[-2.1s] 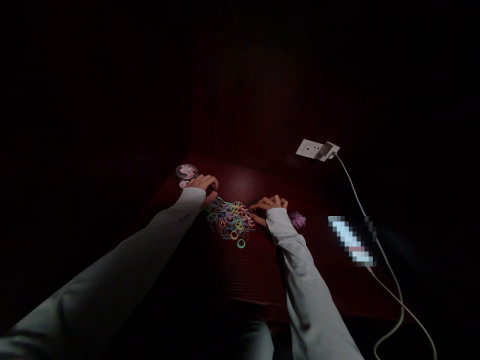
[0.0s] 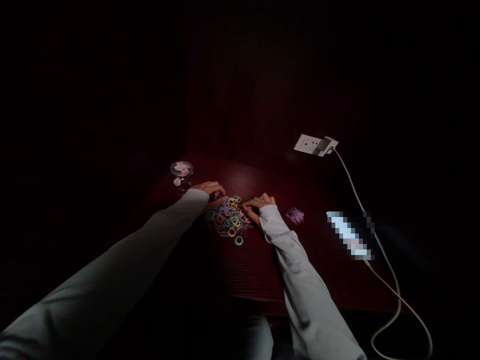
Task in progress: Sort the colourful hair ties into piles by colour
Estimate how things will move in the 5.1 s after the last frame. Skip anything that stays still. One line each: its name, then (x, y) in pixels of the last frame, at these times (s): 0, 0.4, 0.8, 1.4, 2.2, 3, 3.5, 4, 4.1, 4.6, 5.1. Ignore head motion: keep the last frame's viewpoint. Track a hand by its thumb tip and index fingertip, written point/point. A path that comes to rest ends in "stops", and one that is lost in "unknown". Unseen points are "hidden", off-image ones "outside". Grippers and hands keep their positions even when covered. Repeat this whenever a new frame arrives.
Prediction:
left hand: (225, 198)/(224, 197) (227, 212)/(225, 207) (225, 202)/(223, 203) (227, 203)/(228, 202) (227, 203)/(230, 201) (228, 203)/(229, 203) (229, 208)/(236, 202) (230, 216)/(233, 216) (231, 216)/(232, 216) (230, 210)/(231, 211) (229, 208)/(231, 209)
right hand: (243, 206)/(239, 207) (244, 207)/(241, 207) (245, 209)/(244, 208) (237, 215)/(238, 215) (239, 217)/(239, 215) (238, 213)/(239, 213) (238, 209)/(239, 209) (244, 206)/(241, 206) (243, 207)/(241, 209) (240, 212)/(242, 214) (241, 213)/(239, 213)

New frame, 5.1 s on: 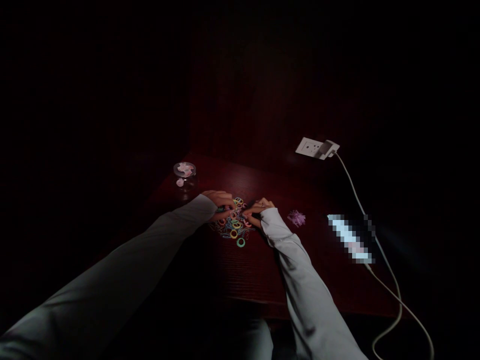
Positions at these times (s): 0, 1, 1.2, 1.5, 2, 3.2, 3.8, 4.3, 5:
thin purple hair tie: hidden hidden hidden hidden (238, 208) (238, 209) (240, 207) (307, 210) (303, 215)
right hand: (243, 215)/(241, 215) (241, 213)/(240, 212) (240, 213)/(240, 212) (240, 212)/(241, 213) (239, 210)/(240, 212) (238, 210)/(238, 210) (243, 208)/(243, 210) (310, 210)/(310, 214) (316, 209)/(311, 214)

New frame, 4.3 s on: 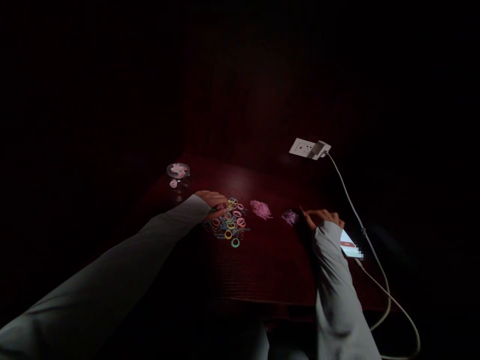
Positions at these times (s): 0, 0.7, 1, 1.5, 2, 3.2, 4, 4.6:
pile of colourful hair ties: (227, 221) (227, 221) (227, 221) (227, 221) (227, 221) (203, 220) (203, 222) (198, 220)
left hand: (224, 208)/(225, 209) (223, 205)/(222, 206) (217, 199)/(218, 200) (209, 190)/(213, 191) (203, 194)/(214, 197) (202, 180)/(200, 193) (211, 190)/(203, 200) (212, 193)/(202, 201)
right hand: (303, 209)/(303, 213) (308, 207)/(304, 212) (291, 202)/(287, 204) (239, 202)/(237, 200) (244, 207)/(241, 205) (211, 215)/(215, 199) (218, 206)/(217, 205) (229, 199)/(230, 199)

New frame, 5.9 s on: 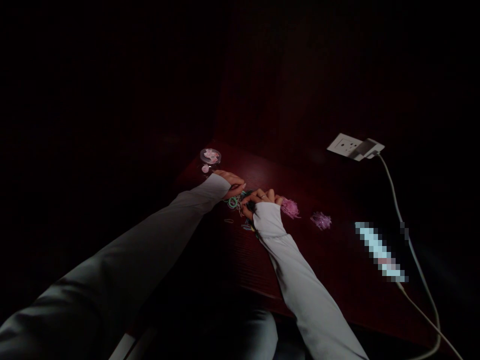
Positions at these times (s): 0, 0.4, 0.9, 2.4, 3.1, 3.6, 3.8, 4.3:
thin purple hair tie: hidden hidden hidden hidden (251, 196) (255, 192) (253, 193) (332, 213)
left hand: (243, 185)/(232, 190) (243, 186)/(233, 191) (243, 186)/(233, 191) (243, 188)/(232, 192) (248, 191)/(241, 196) (250, 186)/(244, 192) (252, 187)/(246, 193) (252, 189)/(248, 194)
right hand: (243, 203)/(244, 202) (247, 202)/(247, 202) (245, 201)/(245, 200) (244, 202)/(244, 203) (252, 196)/(252, 198) (258, 189)/(257, 195) (255, 190)/(253, 197) (339, 211)/(336, 216)

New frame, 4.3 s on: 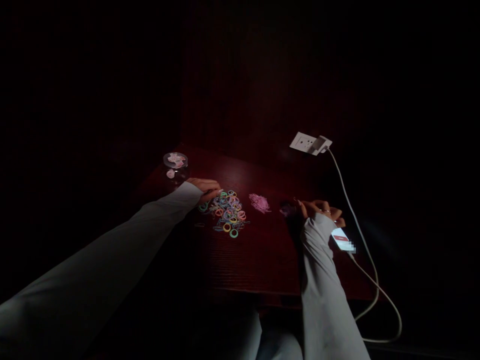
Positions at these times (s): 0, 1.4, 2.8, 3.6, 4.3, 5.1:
left hand: (220, 189)/(218, 194) (217, 187)/(213, 190) (222, 186)/(223, 186) (221, 186)/(222, 185) (221, 190)/(226, 188) (219, 184)/(221, 186)
right hand: (300, 199)/(299, 204) (234, 200)/(235, 205) (230, 209)/(231, 195) (236, 197)/(234, 194) (229, 224)/(228, 208) (228, 202)/(225, 202)

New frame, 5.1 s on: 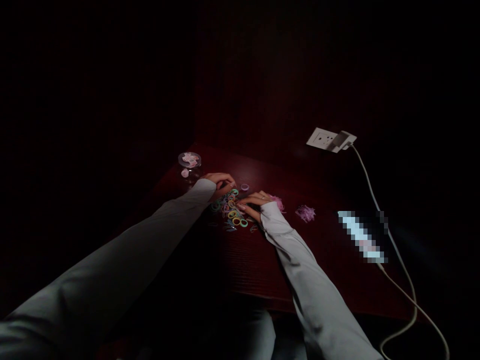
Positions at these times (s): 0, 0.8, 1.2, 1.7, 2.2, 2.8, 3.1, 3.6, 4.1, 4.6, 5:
thick pink hair tie: hidden (240, 204) (240, 204) (240, 204) (240, 204) (246, 194) (250, 189) (247, 191) hidden hidden hidden
left hand: (231, 184)/(233, 186) (229, 180)/(225, 188) (223, 179)/(214, 187) (230, 184)/(227, 191) (234, 199)/(235, 192) (234, 189)/(232, 191) (232, 187)/(231, 188) (233, 188)/(231, 189) (233, 187)/(232, 188) (234, 200)/(236, 194) (233, 195)/(236, 193)
right hand: (240, 203)/(238, 203) (246, 210)/(247, 224) (248, 189)/(244, 190) (246, 190)/(237, 193) (240, 202)/(241, 195) (245, 191)/(245, 193) (249, 187)/(248, 188) (247, 189)/(246, 188) (249, 195)/(247, 196) (240, 218)/(241, 215) (229, 227)/(231, 222)

